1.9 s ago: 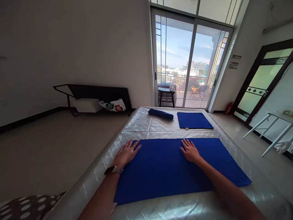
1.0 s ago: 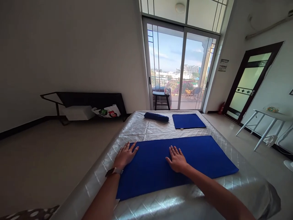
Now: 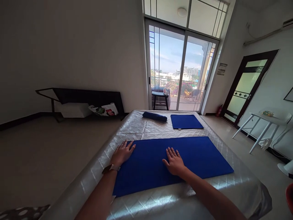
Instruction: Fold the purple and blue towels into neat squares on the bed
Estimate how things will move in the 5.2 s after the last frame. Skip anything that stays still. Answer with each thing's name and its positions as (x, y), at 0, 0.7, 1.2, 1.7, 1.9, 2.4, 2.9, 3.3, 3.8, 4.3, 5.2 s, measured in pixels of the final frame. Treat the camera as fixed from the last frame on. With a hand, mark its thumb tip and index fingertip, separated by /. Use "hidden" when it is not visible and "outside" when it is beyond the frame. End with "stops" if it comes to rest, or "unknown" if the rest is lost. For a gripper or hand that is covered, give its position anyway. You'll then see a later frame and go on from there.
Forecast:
left hand: (133, 145)/(132, 140) (132, 144)/(131, 139) (116, 178)/(123, 170) (131, 153)/(128, 147) (140, 145)/(137, 140) (138, 147)/(136, 141) unknown
right hand: (163, 157)/(166, 148) (212, 150)/(214, 144) (212, 150)/(213, 144) (193, 146)/(193, 139) (154, 146)/(156, 140) (186, 143)/(188, 139) (184, 144)/(185, 140) (175, 146)/(176, 141) (198, 140)/(199, 136) (178, 163)/(180, 152) (209, 138)/(207, 136)

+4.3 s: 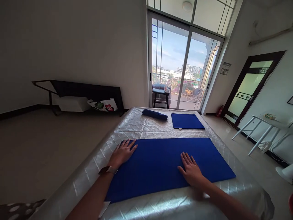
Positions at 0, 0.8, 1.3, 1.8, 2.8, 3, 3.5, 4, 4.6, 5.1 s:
blue towel with white tag: (170, 165) (170, 165) (170, 165) (173, 157) (170, 163) (161, 163) (143, 168) (145, 169) (148, 161) (160, 145)
left hand: (136, 146)/(134, 140) (133, 146)/(130, 140) (128, 152)/(130, 146) (211, 167)/(211, 164) (211, 166)/(214, 166) (184, 165)/(184, 163) (96, 192)/(98, 182) (94, 196)/(95, 198) (89, 179)/(93, 176) (97, 110)/(102, 106)
right hand: (178, 165)/(180, 154) (210, 139)/(208, 138) (208, 137)/(207, 138) (206, 138)/(206, 138) (200, 131)/(202, 132) (188, 126)/(188, 126) (127, 134)/(124, 133) (125, 141)/(122, 140) (153, 120)/(150, 119) (214, 115)/(210, 113)

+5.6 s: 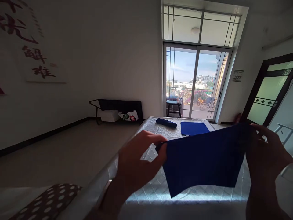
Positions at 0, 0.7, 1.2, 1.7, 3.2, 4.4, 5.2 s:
blue towel with white tag: (204, 160) (175, 163) (173, 164) (174, 161) (173, 157) (172, 165) (172, 165)
left hand: (163, 142)/(164, 144) (148, 172)/(151, 174) (146, 177)/(148, 177) (146, 170)/(147, 170) (148, 169)/(149, 170) (191, 174)/(191, 166) (155, 179)/(153, 167)
right hand: (250, 130)/(247, 122) (167, 148)/(163, 144) (205, 191)/(200, 186) (205, 178)/(200, 178) (200, 174)/(195, 174) (191, 174)/(190, 164) (187, 160)/(190, 153)

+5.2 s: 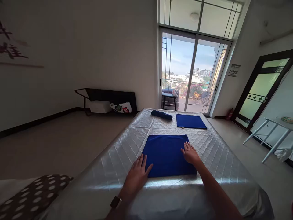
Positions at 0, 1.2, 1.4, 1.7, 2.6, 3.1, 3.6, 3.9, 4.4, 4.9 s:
left hand: (151, 167)/(148, 157) (157, 149)/(151, 143) (157, 150)/(151, 143) (166, 145)/(162, 139) (156, 138)/(151, 135) (169, 137)/(165, 134) (169, 141)/(166, 137) (157, 139)/(151, 136) (158, 140)/(152, 136) (179, 143)/(177, 138)
right hand: (182, 149)/(184, 144) (182, 144)/(185, 139) (181, 139)/(183, 135) (181, 140)/(183, 135) (181, 140)/(183, 136) (181, 140)/(183, 136) (181, 140)/(183, 135) (181, 140)/(183, 135) (182, 142)/(184, 138) (182, 142)/(184, 137)

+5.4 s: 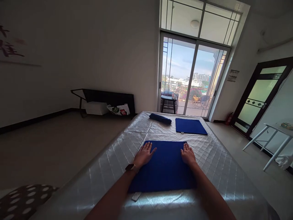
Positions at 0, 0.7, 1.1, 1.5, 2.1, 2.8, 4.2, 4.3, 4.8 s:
left hand: (156, 148)/(153, 143) (154, 151)/(149, 144) (151, 151)/(147, 144) (179, 150)/(178, 145) (153, 147)/(149, 142) (155, 146)/(150, 141) (149, 161)/(145, 153) stops
right hand: (181, 149)/(184, 143) (179, 146)/(182, 141) (179, 146)/(182, 141) (180, 148)/(181, 142) (179, 147)/(181, 142) (181, 151)/(184, 145) (182, 152)/(184, 146) (182, 154)/(184, 147) (182, 169)/(184, 160)

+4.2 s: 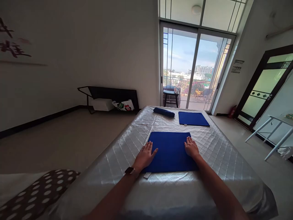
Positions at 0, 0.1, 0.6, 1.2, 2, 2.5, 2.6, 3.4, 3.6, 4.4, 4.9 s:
left hand: (156, 150)/(151, 143) (156, 149)/(152, 143) (157, 150)/(151, 143) (183, 157)/(182, 149) (150, 160)/(150, 152) (141, 159)/(149, 154) (142, 159)/(149, 156) (140, 161)/(145, 163) (141, 160)/(146, 162) (142, 159)/(147, 162) (141, 158)/(147, 159)
right hand: (185, 142)/(187, 137) (185, 143)/(186, 137) (186, 156)/(187, 149) stops

